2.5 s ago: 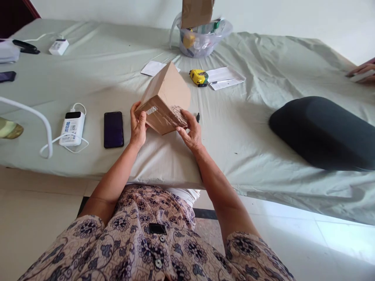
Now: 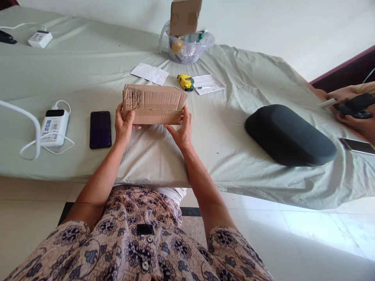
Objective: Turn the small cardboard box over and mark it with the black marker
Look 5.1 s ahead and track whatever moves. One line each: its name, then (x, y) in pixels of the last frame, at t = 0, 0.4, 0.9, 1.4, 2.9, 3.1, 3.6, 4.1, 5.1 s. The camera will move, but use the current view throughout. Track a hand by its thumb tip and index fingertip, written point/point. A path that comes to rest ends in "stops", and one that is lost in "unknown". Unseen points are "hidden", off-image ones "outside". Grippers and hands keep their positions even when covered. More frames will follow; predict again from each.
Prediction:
small taped cardboard box with scribbles: (154, 105) (159, 104) (156, 106) (150, 110) (146, 101) (150, 100) (159, 99) (158, 100) (162, 106)
left hand: (135, 112)/(126, 101) (151, 127)/(128, 102) (140, 124)/(131, 110) (136, 113)/(123, 102) (127, 114)/(129, 104) (129, 115)/(130, 105) (132, 115)/(135, 106) (132, 115)/(133, 108) (141, 127)/(126, 100)
right hand: (163, 126)/(183, 104) (158, 125)/(190, 106) (182, 117)/(180, 121) (170, 126)/(171, 116) (167, 122)/(167, 116) (170, 122)/(174, 111) (157, 129)/(185, 105) (159, 127)/(176, 107) (150, 133)/(147, 129)

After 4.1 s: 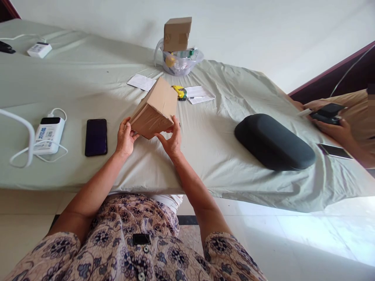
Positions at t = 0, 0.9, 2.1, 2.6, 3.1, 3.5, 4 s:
small taped cardboard box with scribbles: (154, 108) (157, 114) (152, 116) (153, 115) (151, 115) (150, 113) (153, 115)
black marker: (179, 129) (179, 129) (179, 129) (179, 129) (179, 130) (188, 127) hidden
left hand: (129, 122)/(130, 116) (137, 134)/(123, 108) unknown
right hand: (155, 134)/(170, 116) (146, 140)/(143, 136) (182, 126)/(181, 124) (183, 123)/(181, 126) (175, 134)/(172, 131) (187, 131)/(184, 128) (180, 123)/(176, 129)

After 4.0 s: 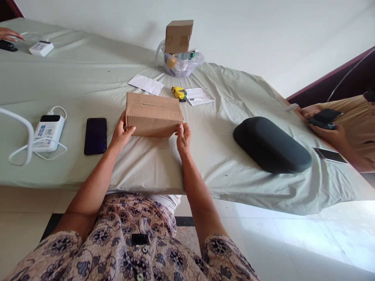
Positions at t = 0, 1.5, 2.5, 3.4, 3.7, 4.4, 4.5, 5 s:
left hand: (136, 125)/(129, 109) (142, 127)/(123, 118) (131, 128)/(126, 122) (140, 133)/(121, 114) (138, 130)/(122, 113) (131, 122)/(119, 116) (131, 121)/(119, 113) (131, 121)/(121, 112)
right hand: (180, 124)/(176, 129) (160, 129)/(171, 121) (175, 126)/(176, 123) (157, 134)/(167, 126) (162, 133)/(168, 127) (165, 130)/(169, 129) stops

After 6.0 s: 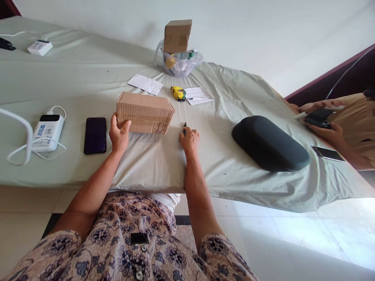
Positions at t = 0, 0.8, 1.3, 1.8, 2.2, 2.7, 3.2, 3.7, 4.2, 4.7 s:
black marker: (185, 128) (187, 122) (189, 129) (175, 132) (180, 132) (199, 125) (182, 128) stops
black smartphone with purple-tinted screen: (95, 135) (95, 135) (95, 135) (95, 135) (95, 135) (95, 135) (95, 135) (98, 134) (99, 135) (107, 144)
left hand: (129, 121)/(119, 112) (129, 120)/(117, 111) (129, 120)/(118, 111) (129, 121)/(118, 111) (128, 120)/(117, 111) (127, 121)/(117, 112) (123, 128)/(118, 114) (101, 122)/(95, 115) (93, 128)/(91, 131) (102, 134)/(102, 135)
right hand: (182, 134)/(182, 129) (184, 124)/(182, 116) (187, 127)/(182, 127) (169, 131)/(167, 129) (172, 128)/(172, 133) (194, 124)/(193, 118) (172, 134)/(178, 126) (175, 132)/(180, 125) (181, 128)/(181, 123) (183, 124)/(181, 122)

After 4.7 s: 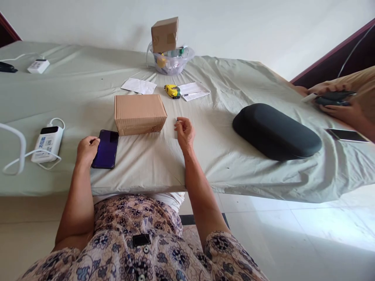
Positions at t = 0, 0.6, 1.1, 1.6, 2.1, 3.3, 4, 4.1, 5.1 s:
black smartphone with purple-tinted screen: (105, 149) (106, 156) (125, 154) (153, 142) (158, 139) hidden (93, 143) stops
left hand: (100, 141)/(100, 141) (104, 145)/(98, 145) (120, 147)/(116, 145) (146, 139)/(139, 137) (150, 136)/(144, 134) unknown
right hand: (177, 122)/(176, 120) (161, 134)/(160, 124) (159, 136)/(160, 138) (161, 168)/(161, 162) (161, 166)/(166, 161) (175, 132)/(175, 129) (161, 135)/(162, 122) (160, 136)/(161, 122) (157, 128)/(167, 119)

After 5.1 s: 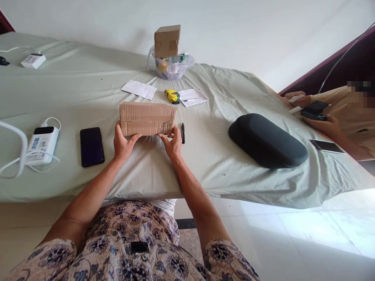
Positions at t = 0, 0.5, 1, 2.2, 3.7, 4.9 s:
small taped cardboard box with scribbles: (148, 119) (145, 117) (147, 117) (142, 124) (141, 121) (137, 116)
left hand: (140, 134)/(121, 121) (137, 133)/(119, 119) (138, 135)/(121, 118) (135, 131)/(119, 120) (132, 133)/(131, 124) (125, 129)/(120, 122)
right hand: (158, 133)/(167, 124) (171, 129)/(167, 125) (171, 132)/(177, 119) (164, 131)/(167, 131) (162, 134)/(162, 136) (155, 140)/(159, 142)

